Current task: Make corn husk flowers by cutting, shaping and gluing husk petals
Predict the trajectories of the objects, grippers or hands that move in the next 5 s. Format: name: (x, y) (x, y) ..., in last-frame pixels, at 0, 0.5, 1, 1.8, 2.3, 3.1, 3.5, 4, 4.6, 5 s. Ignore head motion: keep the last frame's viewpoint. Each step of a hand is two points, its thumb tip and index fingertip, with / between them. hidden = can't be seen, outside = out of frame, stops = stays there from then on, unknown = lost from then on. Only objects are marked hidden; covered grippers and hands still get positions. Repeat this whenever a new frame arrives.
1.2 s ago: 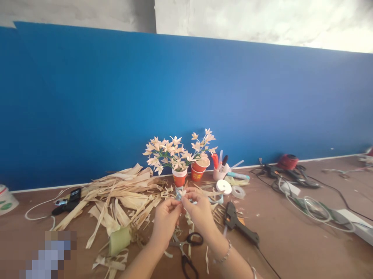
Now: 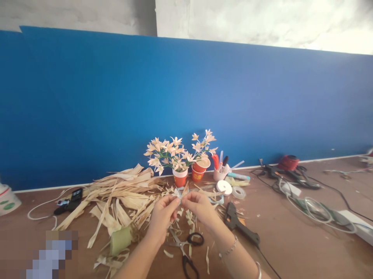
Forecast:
small pale blue and tan corn husk flower: (180, 195) (180, 194) (180, 194) (179, 211) (182, 199) (182, 195) stops
left hand: (180, 198)/(179, 204) (180, 197)/(180, 204) (179, 197)/(177, 204) (181, 207)/(177, 209) (184, 205)/(182, 196) (185, 206)/(185, 206) (181, 201)/(181, 203) (182, 203)/(182, 204) (185, 205)/(182, 208) (180, 200)/(180, 203)
right hand: (181, 201)/(183, 204) (181, 200)/(182, 205) (180, 201)/(182, 205) (190, 207)/(177, 204) (189, 200)/(184, 201) (186, 205)/(184, 198) (185, 209)/(180, 197) (188, 207)/(182, 197) (188, 211)/(182, 201) (187, 206)/(181, 203)

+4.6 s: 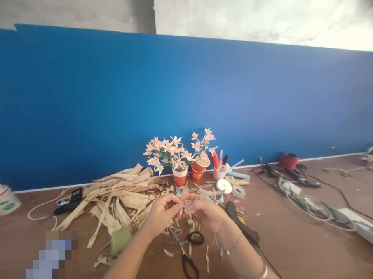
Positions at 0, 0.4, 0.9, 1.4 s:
right hand: (188, 210)/(181, 200) (187, 205)/(181, 202) (186, 206)/(185, 209) (186, 213)/(185, 213)

